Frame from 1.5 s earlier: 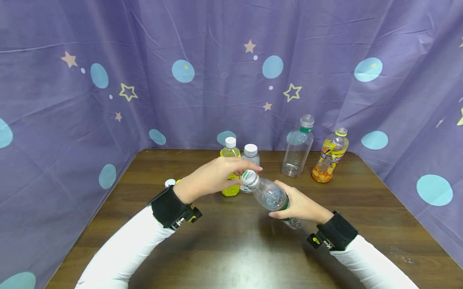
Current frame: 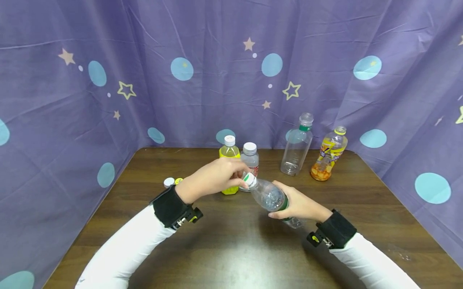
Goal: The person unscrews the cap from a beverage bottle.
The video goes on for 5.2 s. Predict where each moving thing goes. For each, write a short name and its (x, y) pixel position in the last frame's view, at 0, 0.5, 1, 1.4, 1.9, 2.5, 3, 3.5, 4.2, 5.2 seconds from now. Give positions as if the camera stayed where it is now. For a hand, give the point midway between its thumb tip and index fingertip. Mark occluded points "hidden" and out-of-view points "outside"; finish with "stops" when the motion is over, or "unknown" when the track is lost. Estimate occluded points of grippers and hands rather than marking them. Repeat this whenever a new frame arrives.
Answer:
clear water bottle with green label: (275, 201) (275, 199) (275, 201) (276, 199) (276, 198) (276, 197) (332, 159) (361, 167) (353, 167) (353, 167)
white cap with green logo: (249, 180) (249, 178) (245, 174) (182, 118) (159, 180) (161, 181) hidden hidden hidden hidden
left hand: (254, 183) (255, 178) (252, 173) (188, 117) (161, 182) (176, 168) (195, 177) (196, 178) (196, 175) (198, 180)
right hand: (272, 202) (273, 200) (272, 202) (273, 200) (273, 199) (273, 197) (330, 154) (368, 164) (375, 146) (261, 153)

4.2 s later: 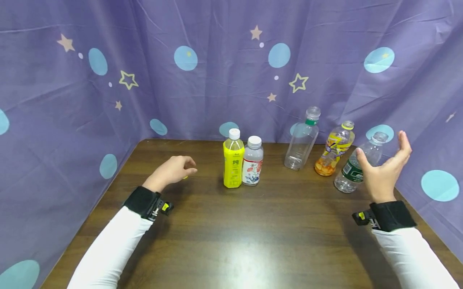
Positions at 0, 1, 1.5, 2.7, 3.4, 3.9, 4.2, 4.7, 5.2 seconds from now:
short clear bottle with white illustrated label: (252, 164) (252, 164) (252, 164) (252, 164) (254, 164) (264, 160) (278, 173) (275, 195) (273, 196)
wide plain white bottle cap: (255, 141) (255, 141) (255, 141) (255, 141) (253, 141) (265, 136) (274, 144) (263, 169) (261, 171)
left hand: (199, 169) (202, 174) (201, 173) (206, 172) (207, 173) (205, 169) (204, 170) (218, 175) (269, 173)
right hand: (385, 142) (265, 148) (247, 149) (247, 151) (246, 153) (261, 149) (270, 159) (264, 182) (260, 183)

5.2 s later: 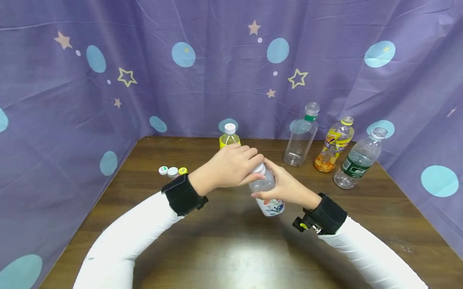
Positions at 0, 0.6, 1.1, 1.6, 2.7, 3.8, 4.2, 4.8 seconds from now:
wide plain white bottle cap: (258, 168) (253, 172) (252, 168) (253, 170) stops
left hand: (266, 169) (262, 172) (257, 168) (261, 173) (257, 175) stops

